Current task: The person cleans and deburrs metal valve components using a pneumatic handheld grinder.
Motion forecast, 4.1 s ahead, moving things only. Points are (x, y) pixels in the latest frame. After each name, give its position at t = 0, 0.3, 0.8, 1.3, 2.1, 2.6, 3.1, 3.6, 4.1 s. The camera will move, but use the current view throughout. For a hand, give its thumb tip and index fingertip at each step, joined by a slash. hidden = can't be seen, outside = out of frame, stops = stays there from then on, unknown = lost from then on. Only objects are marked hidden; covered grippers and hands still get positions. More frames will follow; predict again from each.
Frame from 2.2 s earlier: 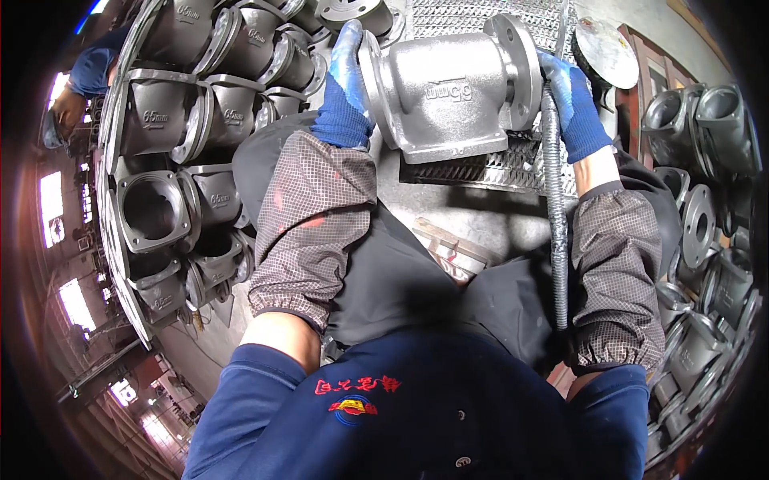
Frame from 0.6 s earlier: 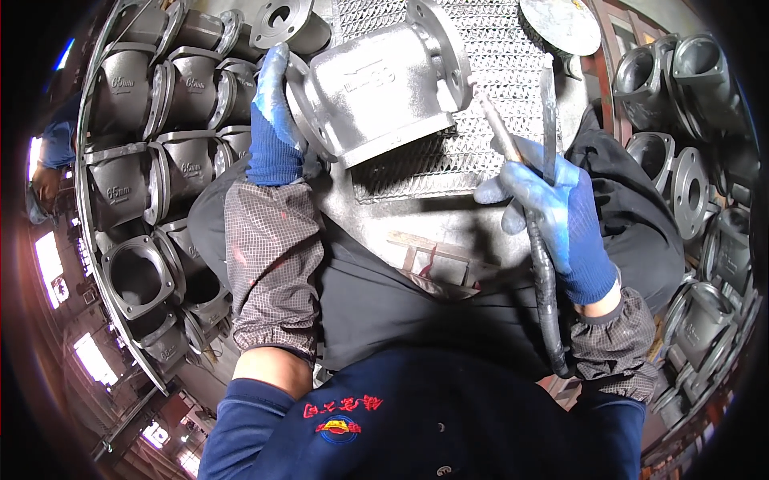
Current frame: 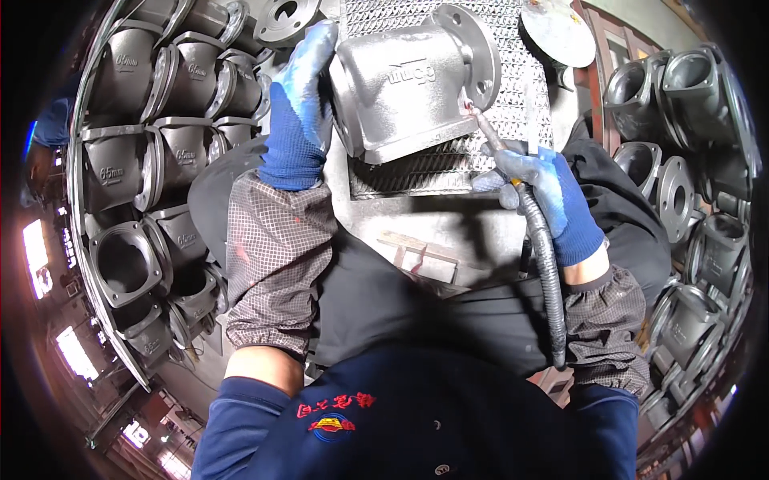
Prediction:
gray flanged cast valve body: (408, 86) (433, 88) (467, 89) (515, 117) (522, 118) (522, 118) (522, 118) (474, 121) (370, 157)
pneumatic pencil grinder with ribbed hose: (496, 142) (513, 146) (553, 96) (553, 91) (410, 136) (389, 162) (472, 242) stops
long flat metal file: (532, 130) (553, 142) (612, 152) (637, 165) (477, 187) (436, 209) (516, 126) (572, 64) (479, 73)
left hand: (340, 71)/(334, 29) (362, 49)/(367, 20) (480, 49)/outside (501, 177)/(542, 149) (410, 145)/(467, 154) (365, 145)/(422, 153) (387, 125)/(397, 130) (394, 68)/(410, 83) (338, 131)/(331, 96)
right hand: (500, 156)/(490, 158) (536, 166)/(517, 158) (592, 148)/(571, 106) (590, 177)/(592, 115) (445, 221)/(430, 235) (450, 260)/(444, 247) (640, 68)/(613, 66) (542, 67)/(532, 70) (435, 87)/(433, 77)

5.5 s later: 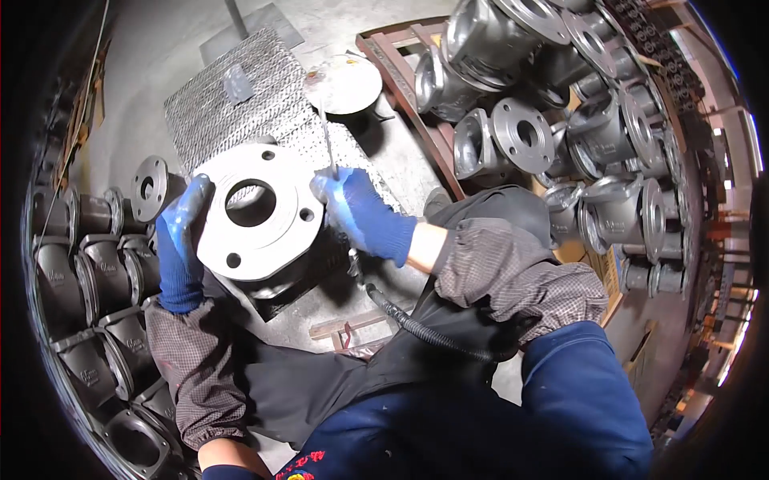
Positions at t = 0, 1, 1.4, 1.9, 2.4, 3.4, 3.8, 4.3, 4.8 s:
gray flanged cast valve body: (258, 216) (542, 101) (548, 99) stops
gray flanged cast valve body: (157, 191) (157, 191) (157, 191) (157, 191) (150, 197) (214, 299) (213, 305) (151, 298) (240, 234)
long flat metal file: (333, 168) hidden hidden (310, 194) (303, 206) (218, 248) (193, 262) (142, 244) (196, 175)
left hand: (198, 200)/(204, 173) (549, 66)/(543, 77) (308, 174)/(305, 186) (151, 231)/(153, 240) (159, 203)/(143, 181) (191, 296)/(201, 282) (182, 294)/(202, 298) (118, 293)/(111, 268) (194, 199)/(202, 212)
right hand: (315, 176)/(310, 188) (606, 103)/(603, 98) (522, 52)/(519, 31) (312, 189)/(313, 170) (310, 197)/(304, 168) (216, 266)/(215, 259) (210, 279)/(214, 277) (163, 270)/(171, 268) (268, 183)/(273, 182)

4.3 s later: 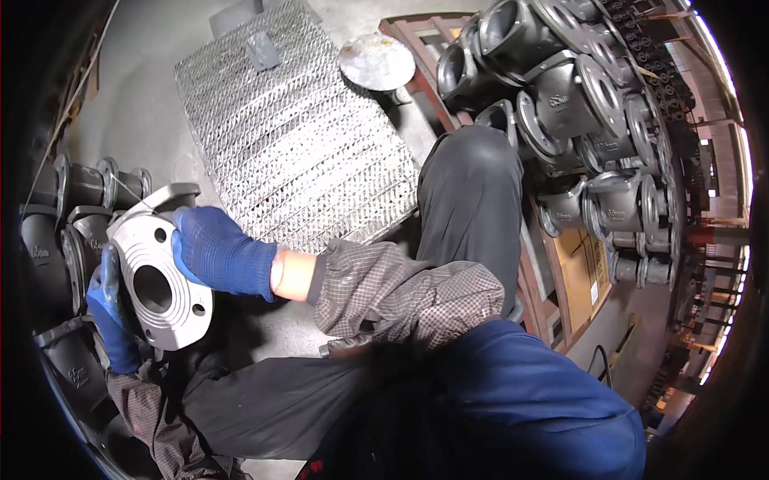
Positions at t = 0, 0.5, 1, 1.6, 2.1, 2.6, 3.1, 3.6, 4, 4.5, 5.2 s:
gray flanged cast valve body: (159, 278) (279, 204) (298, 195) stops
long flat metal file: (154, 211) (256, 123) (454, 40) (563, 96) (561, 105) (561, 105) (559, 105) (561, 115) (560, 116) (559, 64) (541, 62)
left hand: (115, 273)/(108, 242) (230, 159)/(230, 178) (437, 221)/(427, 219) (413, 223)/(416, 183) (337, 178)/(347, 157) (330, 181)/(344, 158) (337, 175)/(345, 154) (336, 178)/(344, 156) (337, 178)/(347, 159) (336, 177)/(346, 158) (318, 175)/(327, 165)
right hand: (179, 243)/(187, 241) (319, 149)/(319, 150) (434, 70)/(400, 51) (559, 127)/(561, 108) (556, 128)/(566, 111) (555, 128)/(564, 113) (555, 128)/(562, 113) (563, 124)/(560, 110) (558, 122)/(559, 108) (551, 98)/(559, 70) (547, 100)/(551, 77)

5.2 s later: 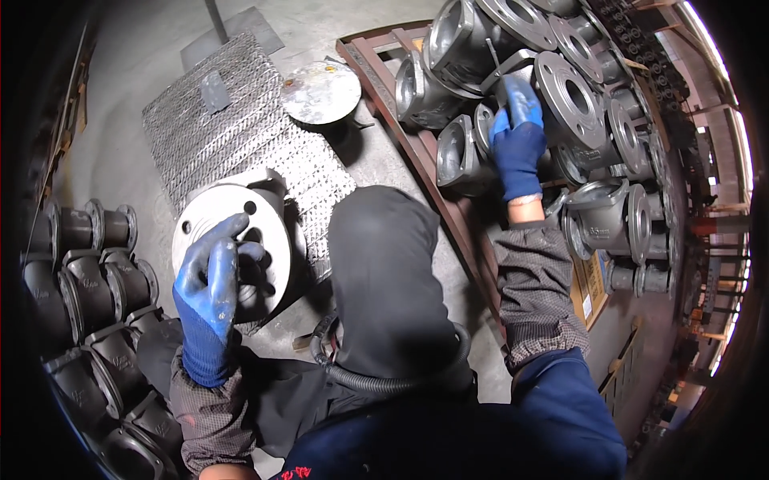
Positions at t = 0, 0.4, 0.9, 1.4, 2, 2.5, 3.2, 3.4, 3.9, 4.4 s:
gray flanged cast valve body: (236, 246) (236, 246) (236, 246) (243, 241) (307, 231) (304, 258) (245, 312) (240, 319) (234, 316) (234, 300)
long flat metal file: (497, 66) (458, 64) (381, 70) (269, 96) (299, 114) (295, 139) (211, 228) (199, 239) (287, 296) (344, 199)
left hand: (222, 241)/(238, 225) (103, 285)/(113, 256) (160, 272)/(182, 267) (183, 221)/(203, 214) (260, 214)/(252, 186) (262, 252)/(258, 218) (173, 270)/(184, 251) (161, 284)/(161, 268) (282, 346)/(192, 320) (257, 347)/(179, 295)
right hand: (507, 110)/(510, 83) (431, 48)/(416, 14) (288, 116)/(280, 105) (278, 120)/(268, 107) (303, 125)/(296, 118) (327, 162)/(293, 155) (218, 247)/(229, 254) (206, 261)/(217, 263) (217, 272)/(189, 271) (294, 153)/(289, 171)

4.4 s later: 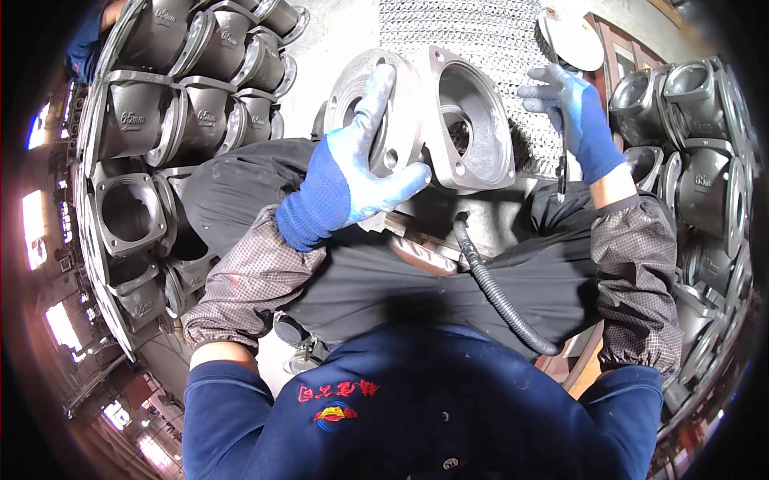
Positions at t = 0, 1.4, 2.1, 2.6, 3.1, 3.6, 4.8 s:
gray flanged cast valve body: (427, 120) (334, 142) (339, 128) (378, 107) (459, 105) (451, 103) (454, 108)
long flat metal file: (562, 126) (419, 83) (431, 78) (479, 72) (475, 73) (471, 74) (496, 7)
left hand: (421, 173)/(380, 72) (278, 133)/(310, 123) (278, 120)/(307, 106) (312, 77)/(330, 67) (406, 60)/(415, 59) (411, 70)/(413, 57) (414, 66)/(423, 59)
right hand: (553, 61)/(531, 70) (414, 96)/(412, 108) (430, 88)/(419, 90) (481, 80)/(461, 86) (557, 68)/(555, 56) (489, 82)/(475, 60) (520, 27)/(507, 12)

